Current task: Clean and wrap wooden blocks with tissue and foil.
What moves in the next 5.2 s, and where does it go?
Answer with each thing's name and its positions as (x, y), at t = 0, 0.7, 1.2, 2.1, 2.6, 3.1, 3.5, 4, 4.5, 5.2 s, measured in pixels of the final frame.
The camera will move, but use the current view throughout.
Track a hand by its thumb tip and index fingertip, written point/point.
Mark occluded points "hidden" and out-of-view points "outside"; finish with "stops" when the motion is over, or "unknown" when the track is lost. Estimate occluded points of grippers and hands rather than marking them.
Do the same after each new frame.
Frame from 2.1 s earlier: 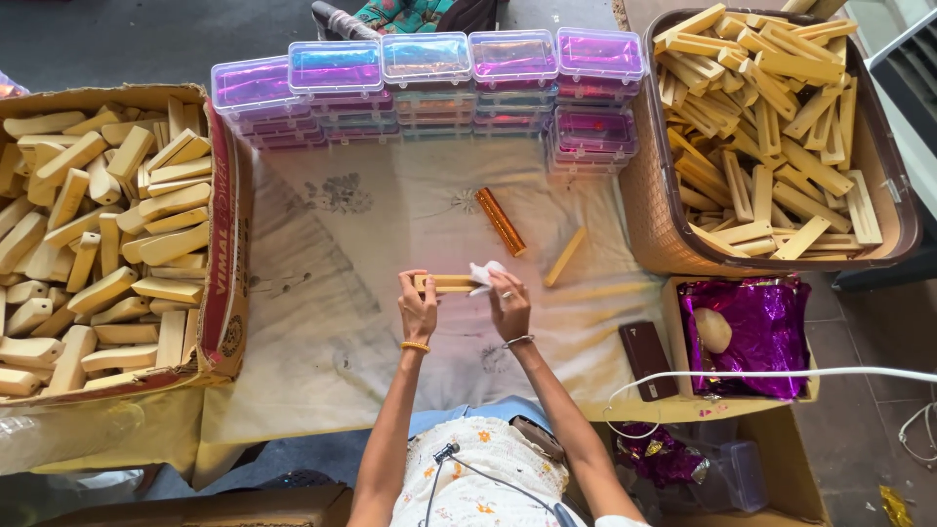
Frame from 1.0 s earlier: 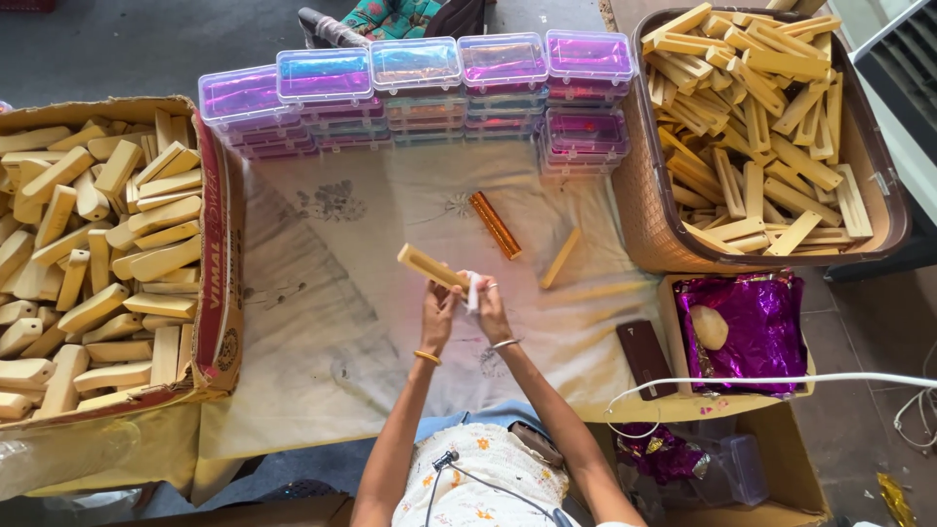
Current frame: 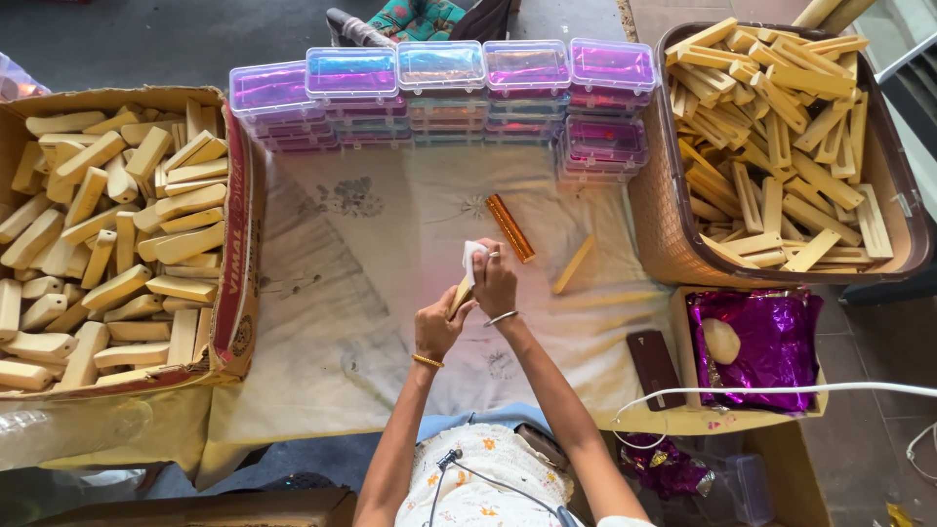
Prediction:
white tissue: (473, 261) (490, 268) (467, 285) (477, 286) (486, 287) (486, 275) (494, 299) (478, 284) (482, 299) (474, 297)
left hand: (473, 300)/(459, 285) (470, 301)/(471, 300) (450, 289)/(444, 282) (457, 286)/(454, 275) (460, 278)/(468, 262) (473, 282)/(482, 266) (463, 278)/(465, 266) (462, 271)/(450, 265) (449, 287)/(431, 275) (426, 283)/(442, 291)
right hand: (477, 252)/(483, 237) (501, 257)/(496, 266) (474, 284)/(475, 278) (483, 291)/(480, 280) (479, 288)/(484, 273) (482, 283)/(486, 271) (484, 304)/(490, 291) (469, 288)/(466, 268) (480, 301)/(476, 286) (474, 298)/(472, 282)

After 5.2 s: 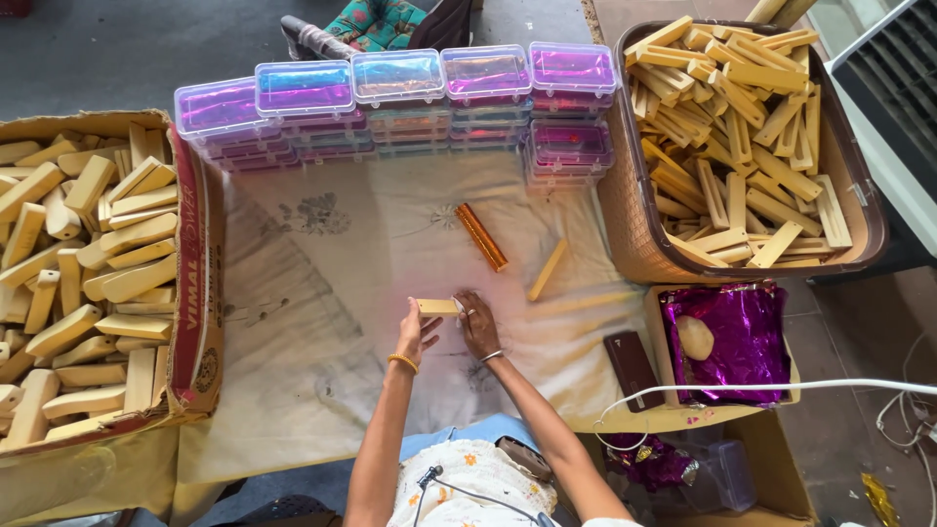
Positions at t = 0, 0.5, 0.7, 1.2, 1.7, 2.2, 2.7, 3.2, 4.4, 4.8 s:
grooved wooden block: (438, 307) (456, 311) (452, 312) (453, 303) (460, 309) (459, 308) (449, 309) (448, 310) (468, 306) (460, 305)
white tissue: (460, 307) (437, 305) (469, 315) (466, 310) (466, 310) (463, 310) (459, 311) (472, 315) (456, 304) (481, 299)
left hand: (410, 295)/(428, 302) (433, 303)/(442, 306) (434, 303)/(442, 308) (441, 296)/(432, 280) (452, 298)/(447, 277) (462, 296)/(454, 274) (451, 299)/(435, 277) (442, 317)/(435, 288) (440, 305)/(452, 315) (431, 289)/(445, 302)
right hand: (460, 308)/(457, 293) (448, 313)/(439, 290) (470, 308)/(467, 298) (466, 309)/(467, 296) (451, 310)/(463, 297) (454, 305)/(460, 298) (446, 316)/(452, 304) (465, 323)/(471, 309) (447, 320)/(443, 294) (476, 305)/(480, 287)

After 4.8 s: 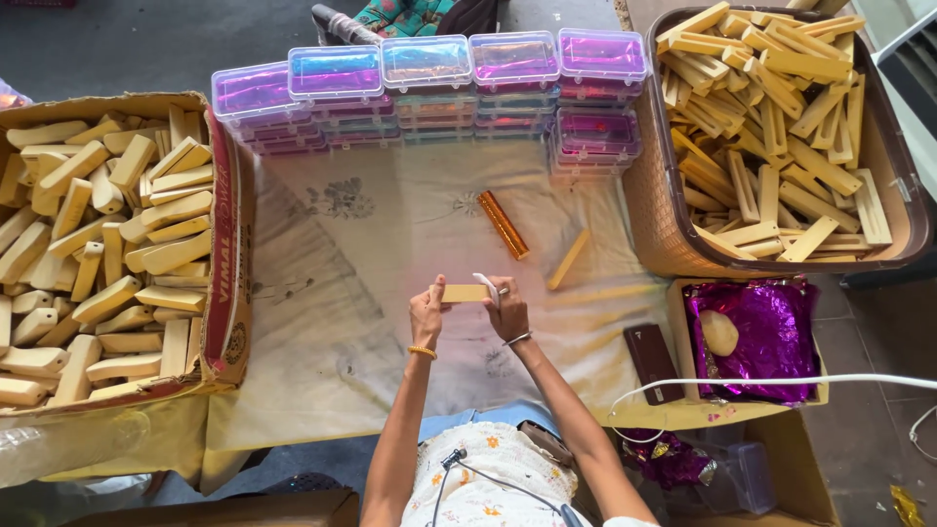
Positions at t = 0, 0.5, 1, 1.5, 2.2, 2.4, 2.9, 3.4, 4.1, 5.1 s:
grooved wooden block: (467, 293) (473, 291) (434, 287) (471, 314) (476, 304) (466, 300) (449, 300) (453, 302) stops
white tissue: (488, 287) (499, 274) (469, 289) (473, 255) (496, 279) (484, 280) (489, 284) (468, 290) (486, 293) (479, 291)
left hand: (438, 276)/(452, 289) (435, 278)/(454, 291) (443, 283)/(444, 287) (479, 324)/(472, 312) (459, 313)/(462, 322) (452, 307)/(453, 310) (441, 312)/(429, 290) (456, 309)/(446, 291) (470, 289)/(436, 273) (436, 279)/(437, 282)
right hand: (482, 293)/(487, 275) (513, 272)/(503, 271) (477, 282)/(474, 281) (471, 280)/(461, 261) (509, 262)/(501, 278) (502, 264)/(497, 275) (482, 276)/(495, 281) (472, 302)/(474, 296) stops

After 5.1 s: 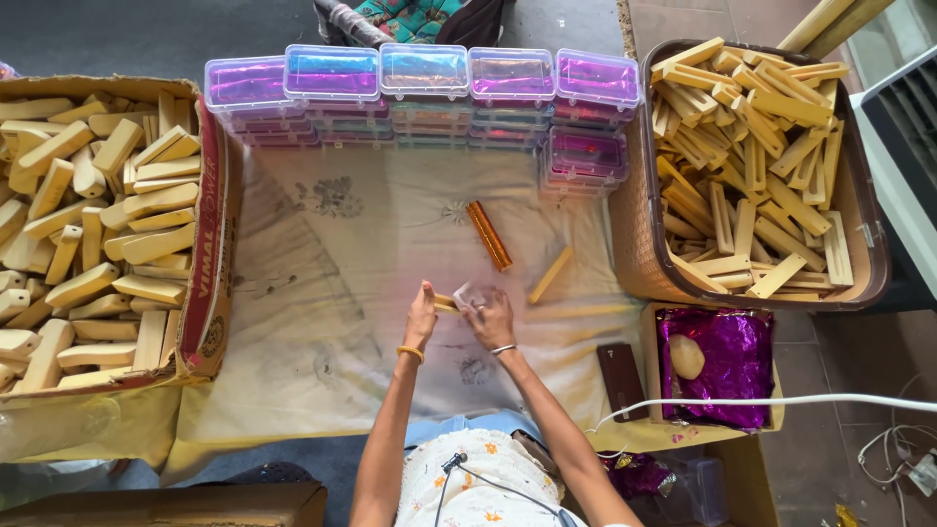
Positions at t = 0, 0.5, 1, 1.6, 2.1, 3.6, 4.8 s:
grooved wooden block: (447, 303) (452, 305) (445, 290) stops
white tissue: (468, 297) (474, 305) (457, 266) (462, 274) (464, 274) (483, 277) (470, 285)
left hand: (428, 282)/(428, 283) (442, 302)/(432, 278) (451, 281)/(450, 275) (453, 280)/(453, 275) (439, 271)/(442, 265) (411, 272)/(412, 264) (411, 273)/(415, 264)
right hand: (461, 310)/(471, 303) (480, 324)/(477, 309) (461, 288)/(462, 273) (460, 289)/(472, 264) (464, 292)/(457, 278) (484, 287)/(483, 277) (480, 291)/(478, 279)

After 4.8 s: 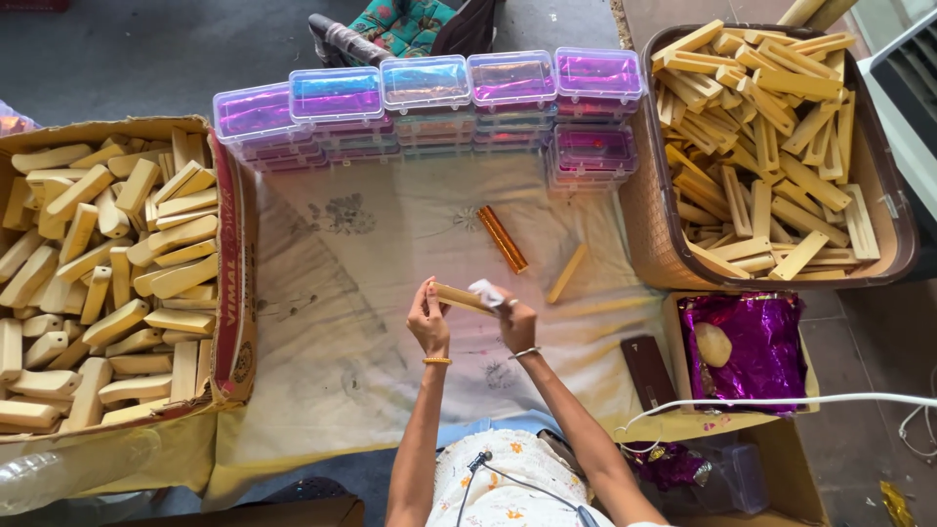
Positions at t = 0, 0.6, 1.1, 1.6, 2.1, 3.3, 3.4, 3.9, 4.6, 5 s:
grooved wooden block: (463, 299) (481, 296) (459, 283) (493, 317) (497, 318) (475, 313) (476, 312) (477, 313) (472, 312) (463, 300)
white tissue: (488, 293) (506, 291) (495, 300) (514, 285) (523, 311) (476, 293) (475, 293) (476, 289) (475, 292) (479, 314)
left hand: (428, 287)/(431, 277) (449, 289)/(452, 275) (461, 293)/(458, 284) (494, 327)/(487, 312) (485, 323)/(476, 309) (470, 304)/(467, 294) (468, 303)/(466, 294) (471, 303)/(469, 294) (467, 301)/(466, 289) (476, 312)/(466, 304)
right hand: (498, 298)/(494, 286) (517, 279)/(502, 295) (495, 295)/(493, 288) (511, 283)/(509, 280) (524, 290)/(518, 316) (478, 308)/(479, 288) (477, 308)/(480, 293) (481, 305)/(479, 287) (481, 304)/(478, 291) (482, 326)/(482, 321)

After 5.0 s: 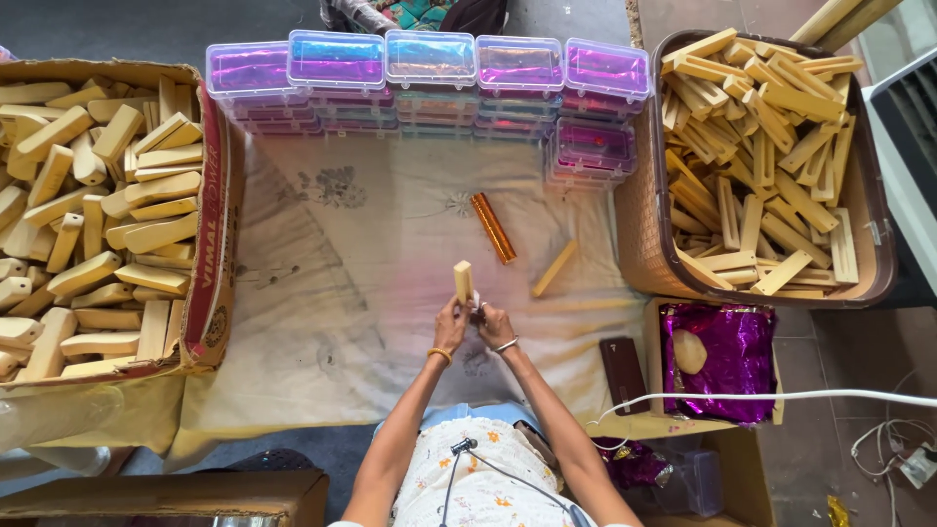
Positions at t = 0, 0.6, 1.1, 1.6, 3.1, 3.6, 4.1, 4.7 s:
grooved wooden block: (463, 285) (473, 306) (483, 318) (449, 307) (421, 279) stops
white tissue: (476, 302) (481, 283) (493, 301) (520, 300) (502, 288) (481, 317) (505, 315) (476, 271)
grooved wooden block: (555, 268) (555, 268) (555, 268) (555, 268) (507, 314) (511, 316) (512, 315) (462, 270)
left hand: (474, 298)/(465, 290) (480, 309)/(475, 309) (481, 327)/(467, 321) (452, 320)/(445, 319) unknown
right hand: (477, 313)/(478, 309) (489, 281)/(485, 267) (505, 290)/(501, 300) (540, 288)/(528, 307) (497, 299)/(503, 286) (485, 333)/(483, 314) (500, 316)/(497, 308) (471, 282)/(478, 265)

